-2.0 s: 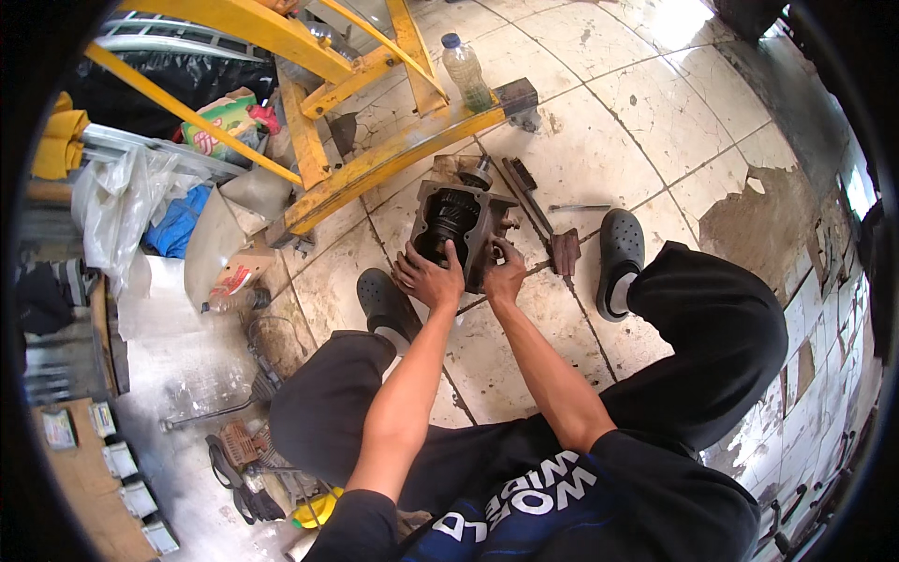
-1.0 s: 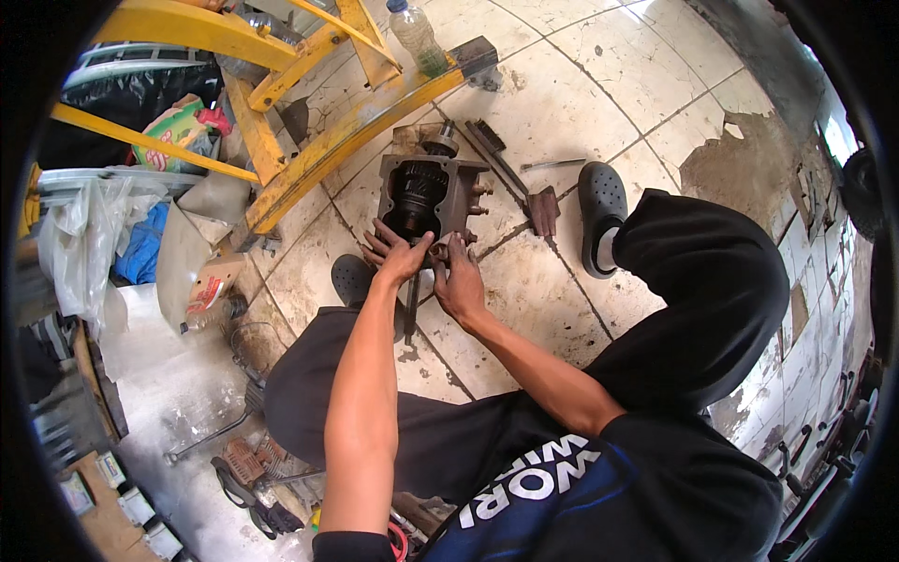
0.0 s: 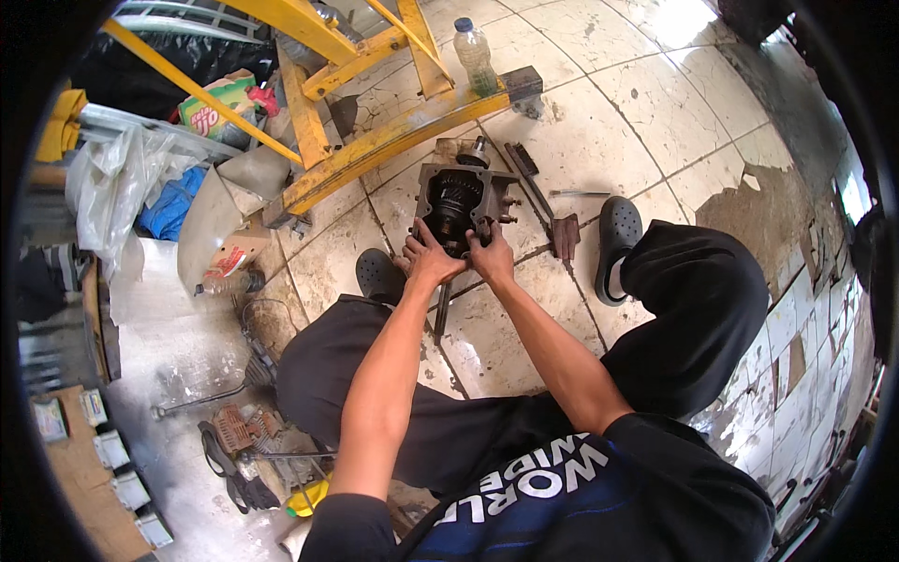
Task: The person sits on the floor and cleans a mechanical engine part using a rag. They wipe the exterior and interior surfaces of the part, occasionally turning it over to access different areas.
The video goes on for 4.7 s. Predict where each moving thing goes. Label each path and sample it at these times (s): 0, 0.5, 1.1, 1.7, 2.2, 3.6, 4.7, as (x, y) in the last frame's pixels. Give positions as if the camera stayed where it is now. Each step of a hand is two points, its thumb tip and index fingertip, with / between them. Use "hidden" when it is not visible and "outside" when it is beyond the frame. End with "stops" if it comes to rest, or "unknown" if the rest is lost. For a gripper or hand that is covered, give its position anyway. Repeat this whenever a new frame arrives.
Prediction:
grey metal gearbox housing with gears and shaft: (455, 209) (455, 207) (445, 237) (438, 240) (443, 232) stops
left hand: (467, 260)/(413, 218) (477, 247)/(421, 213) (485, 267)/(420, 247) unknown
right hand: (467, 228)/(491, 223) (474, 231)/(490, 224) (470, 257)/(486, 241) (466, 249)/(490, 236) (463, 249)/(486, 241) (471, 246)/(494, 246) (469, 257)/(494, 250)

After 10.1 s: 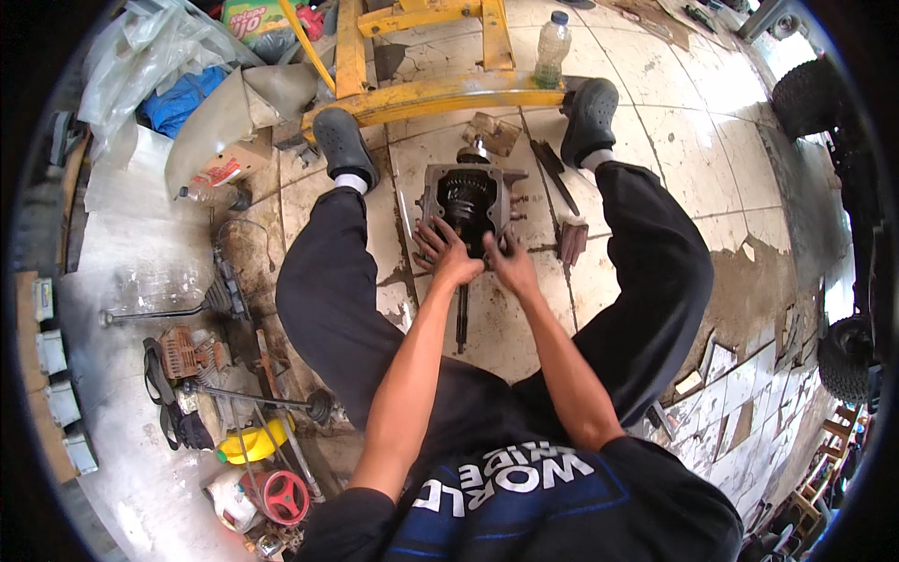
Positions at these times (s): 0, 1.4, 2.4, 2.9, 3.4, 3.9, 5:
right hand: (485, 234)/(502, 232) (487, 236)/(505, 231) (481, 235)/(504, 227) (482, 234)/(502, 231) (482, 238)/(507, 228) (484, 233)/(505, 227) (484, 191)/(508, 190)

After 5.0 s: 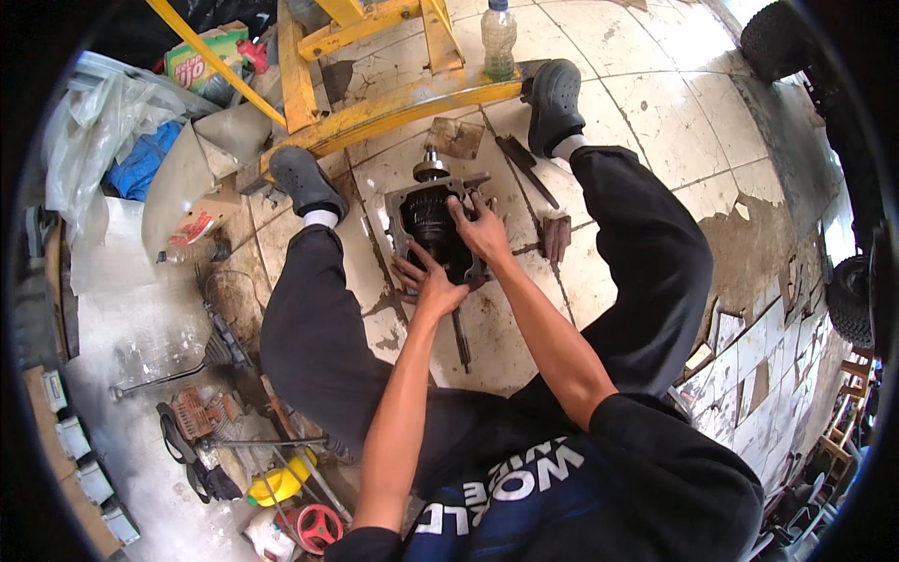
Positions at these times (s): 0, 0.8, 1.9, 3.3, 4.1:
right hand: (449, 213)/(476, 203) (462, 234)/(482, 229) (461, 259)/(483, 251) (454, 267)/(479, 252) (454, 272)/(480, 254)

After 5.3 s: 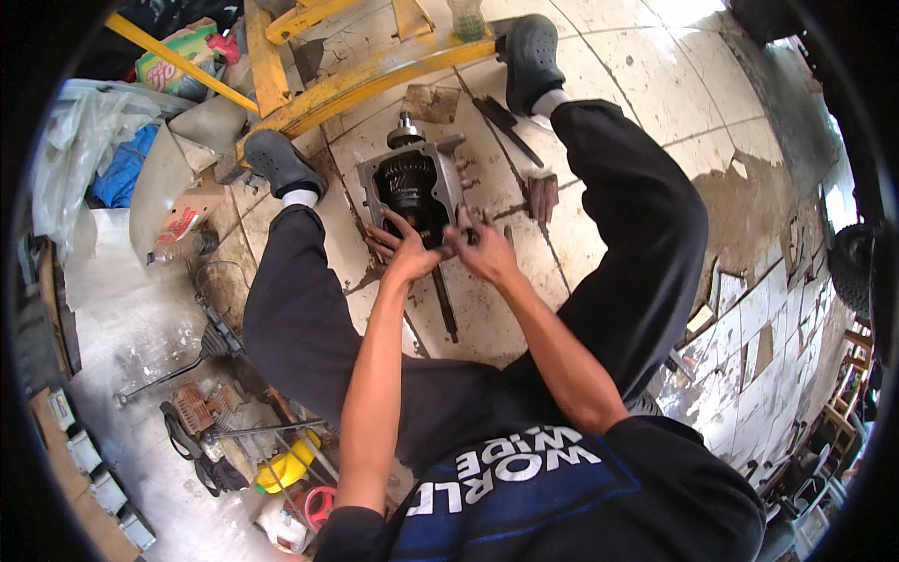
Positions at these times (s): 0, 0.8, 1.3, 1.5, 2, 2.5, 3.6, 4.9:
right hand: (444, 231)/(470, 207) (441, 207)/(459, 223) (436, 217)/(464, 207) (439, 216)/(463, 213) (436, 212)/(464, 216) (438, 209)/(464, 209) (442, 207)/(465, 203) (445, 216)/(470, 209)

